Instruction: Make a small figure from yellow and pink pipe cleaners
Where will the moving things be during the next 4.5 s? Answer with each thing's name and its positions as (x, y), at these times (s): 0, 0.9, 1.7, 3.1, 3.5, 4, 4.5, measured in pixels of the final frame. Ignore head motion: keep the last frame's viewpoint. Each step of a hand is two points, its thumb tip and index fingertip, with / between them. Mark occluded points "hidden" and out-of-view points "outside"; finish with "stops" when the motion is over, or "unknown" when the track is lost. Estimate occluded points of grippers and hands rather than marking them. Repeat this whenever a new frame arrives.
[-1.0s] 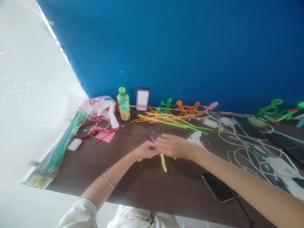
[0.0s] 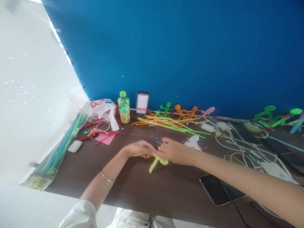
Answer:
yellow and pink pipe cleaner figure: (158, 160) (151, 142) (150, 138) (153, 142) (152, 142) (151, 139) (153, 142)
left hand: (152, 150)/(154, 151) (153, 146)/(152, 146) (152, 140)/(150, 140) (154, 144)/(154, 145) (153, 145)/(153, 144) (152, 141)/(151, 142) (154, 146)/(154, 145)
right hand: (165, 150)/(160, 154) (160, 142)/(155, 144) (156, 143)/(154, 145) (159, 141)/(157, 144) (155, 141)/(154, 144) (160, 145)/(157, 147) (155, 137)/(155, 139)

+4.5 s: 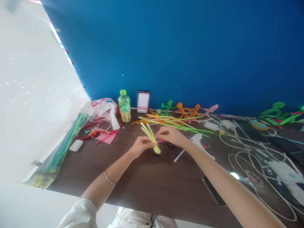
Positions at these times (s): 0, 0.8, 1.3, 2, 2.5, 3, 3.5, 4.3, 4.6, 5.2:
right hand: (156, 136)/(156, 138) (162, 141)/(158, 141) (158, 139)/(158, 142) (162, 142)/(158, 144) (155, 140)/(156, 145) (160, 140)/(158, 140) (162, 140)/(159, 143) (158, 143)/(156, 144) (157, 139)/(160, 145) (159, 139)/(160, 143)

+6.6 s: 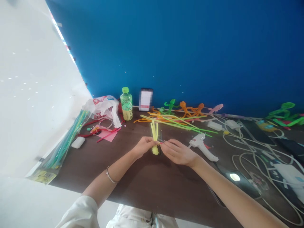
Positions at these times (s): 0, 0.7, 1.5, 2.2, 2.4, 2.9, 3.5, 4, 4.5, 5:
left hand: (159, 142)/(158, 146) (158, 141)/(157, 145) (150, 131)/(154, 135) (157, 139)/(155, 137) (158, 140)/(155, 138) (156, 138)/(155, 135) (158, 141)/(157, 139) (157, 139)/(156, 138) (159, 141)/(158, 141) (159, 142)/(156, 140)
right hand: (165, 151)/(161, 150) (159, 140)/(162, 145) (169, 144)/(164, 143) (163, 142)/(161, 142) (163, 139)/(161, 143) (163, 145)/(159, 140) (161, 144)/(162, 148) (163, 146)/(159, 142) (163, 143)/(160, 143) (162, 142)/(160, 146)

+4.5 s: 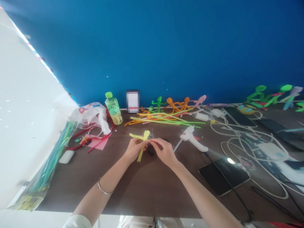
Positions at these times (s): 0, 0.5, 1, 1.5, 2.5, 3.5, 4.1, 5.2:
yellow and pink pipe cleaner figure: (144, 138) (146, 139) (135, 133) (129, 129) (130, 131) (136, 133) (137, 134) (133, 134)
long yellow pipe cleaner: hidden hidden hidden (161, 117) (157, 109) (176, 114) (169, 126) (173, 137)
left hand: (149, 141)/(148, 142) (149, 142)/(146, 140) (137, 132)/(135, 130) (132, 130)/(130, 125) (131, 130)/(132, 131) (139, 135)/(141, 134) (141, 138)/(143, 140) (138, 134)/(137, 138)
right hand: (153, 143)/(150, 142) (151, 142)/(151, 146) (147, 127)/(144, 127) (145, 120)/(145, 122) (153, 111)/(149, 111) (147, 127)/(146, 129) (150, 129)/(143, 131) (146, 137)/(143, 135)

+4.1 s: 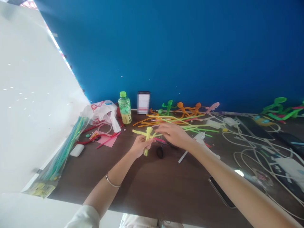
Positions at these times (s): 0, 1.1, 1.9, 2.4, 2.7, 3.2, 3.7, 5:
long yellow pipe cleaner: (183, 130) (187, 142) (183, 144) (181, 143) (175, 132) (180, 142) (179, 158) (176, 158)
left hand: (153, 140)/(154, 142) (150, 135)/(148, 139) (148, 133)/(148, 138) (149, 135)/(147, 141) (151, 136)/(151, 141) (151, 137)/(151, 139) (147, 134)/(146, 138) (147, 132)/(146, 137)
right hand: (163, 131)/(155, 133) (158, 139)/(154, 136) (157, 138)/(153, 135) (153, 138)/(151, 139) (153, 132)/(153, 134) (153, 134)/(153, 137) (152, 140)/(150, 143) (151, 138)/(150, 144)

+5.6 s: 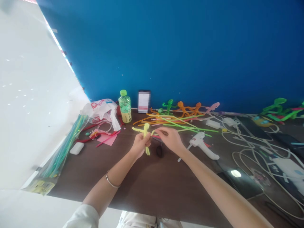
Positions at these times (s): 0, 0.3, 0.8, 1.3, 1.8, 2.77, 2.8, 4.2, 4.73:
long yellow pipe cleaner: (166, 136) (159, 146) (159, 131) (168, 154) (154, 134) (152, 134) (152, 134) (159, 133) (153, 140)
left hand: (150, 133)/(150, 139) (147, 131)/(146, 138) (149, 132)/(147, 137) (148, 132)/(150, 133) (148, 131)/(148, 134) (148, 132)/(148, 133) (148, 132)/(148, 132) (149, 132)/(145, 133) (149, 132)/(145, 133)
right hand: (157, 131)/(155, 133) (150, 138)/(149, 145) (157, 130)/(156, 134) (149, 142)/(151, 149) (154, 132)/(154, 139) (154, 132)/(154, 139) (153, 133)/(153, 140) (158, 132)/(157, 135) (153, 141)/(153, 147)

